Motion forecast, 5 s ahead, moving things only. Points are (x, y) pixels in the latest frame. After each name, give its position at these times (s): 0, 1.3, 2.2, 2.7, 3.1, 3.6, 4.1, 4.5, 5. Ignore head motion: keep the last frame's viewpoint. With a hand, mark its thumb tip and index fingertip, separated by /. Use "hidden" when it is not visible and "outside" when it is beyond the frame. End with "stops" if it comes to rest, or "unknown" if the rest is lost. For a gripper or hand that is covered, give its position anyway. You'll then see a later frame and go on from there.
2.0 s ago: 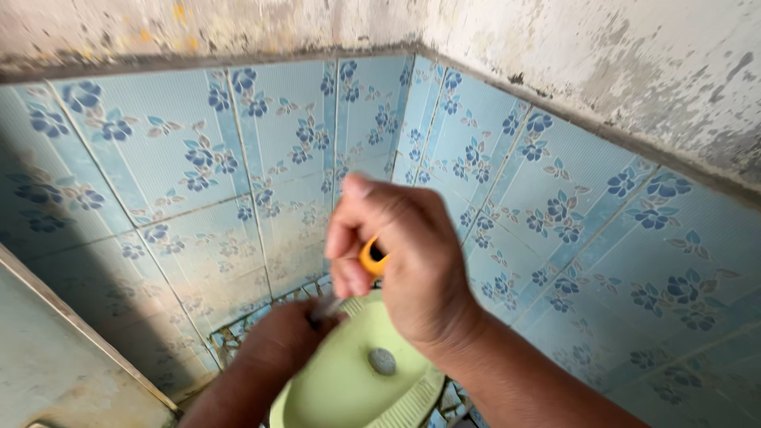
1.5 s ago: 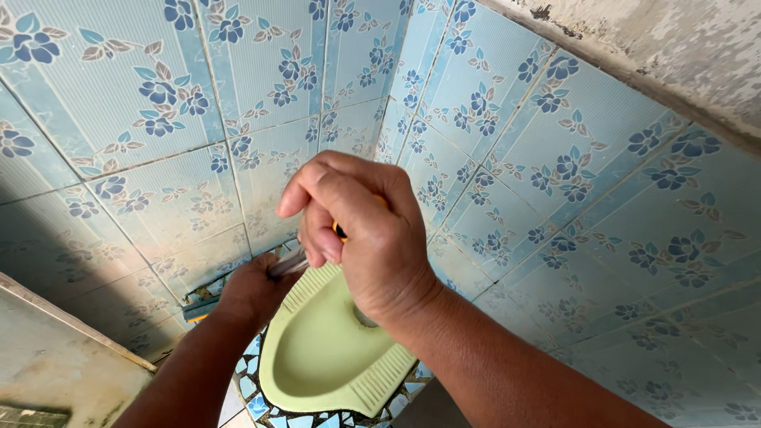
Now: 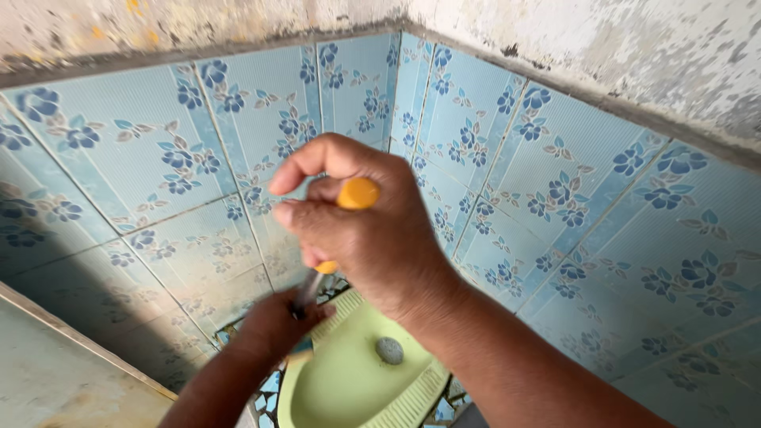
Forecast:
long-handled scrub brush with orange grip: (306, 294) (322, 339) (306, 297) (294, 295) (320, 308) (376, 351) (317, 292) (296, 296) (307, 334)
left hand: (330, 317)/(310, 318) (336, 341)/(326, 335) (325, 303)/(312, 299) (311, 305)/(300, 305) (327, 315)/(314, 323) (382, 378)/(367, 387) (327, 302)/(316, 306) (311, 308)/(299, 312) (321, 340)/(312, 339)
right hand: (286, 214)/(285, 199) (349, 325)/(334, 341) (293, 234)/(302, 270) (289, 238)/(302, 272) (333, 243)/(343, 275) (399, 219)/(403, 274) (356, 205)/(363, 256) (318, 234)/(327, 283) (325, 270)/(351, 314)

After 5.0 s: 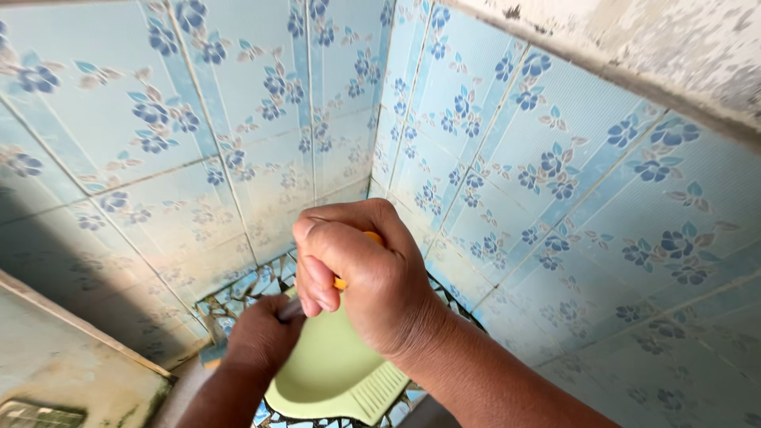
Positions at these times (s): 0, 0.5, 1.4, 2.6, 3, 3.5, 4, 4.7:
long-handled scrub brush with orange grip: (291, 309) (348, 352) (220, 275) (340, 329) (313, 281) (243, 262) (272, 304) (350, 324)
left hand: (305, 316)/(295, 315) (365, 376)/(336, 394) (257, 284)/(256, 286) (353, 375)/(323, 383) (338, 318)/(311, 328) (270, 281)/(255, 265) (302, 311)/(294, 310) (371, 363)/(345, 376)
right hand: (314, 238)/(343, 286) (356, 193)/(398, 270) (194, 177)/(197, 237) (330, 149)/(353, 222) (290, 87)/(336, 164) (227, 193)/(245, 227) (235, 222)/(269, 260) (314, 130)/(355, 181)

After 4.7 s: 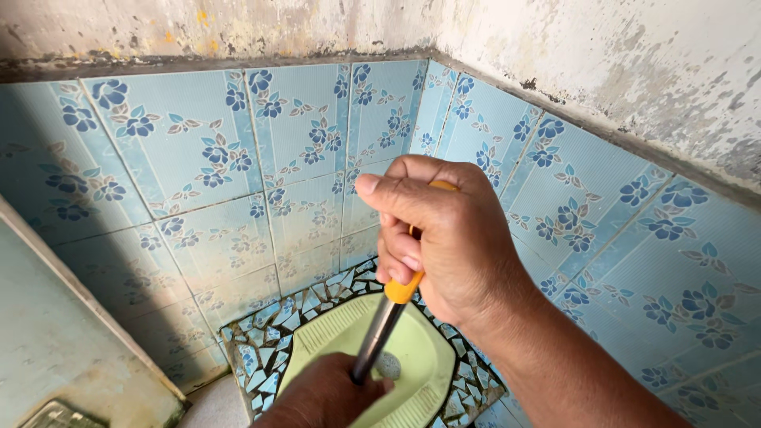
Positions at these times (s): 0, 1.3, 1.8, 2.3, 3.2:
long-handled scrub brush with orange grip: (375, 339) (320, 302) (356, 337) (321, 289) (307, 316)
left hand: (389, 386)/(363, 397) (330, 320)/(317, 328) (368, 372)/(339, 385) (341, 310)/(321, 310) (333, 331)/(321, 325)
right hand: (366, 181)/(392, 218) (337, 206)/(346, 250) (366, 206)/(380, 252) (325, 185)/(353, 227) (308, 254)/(328, 292)

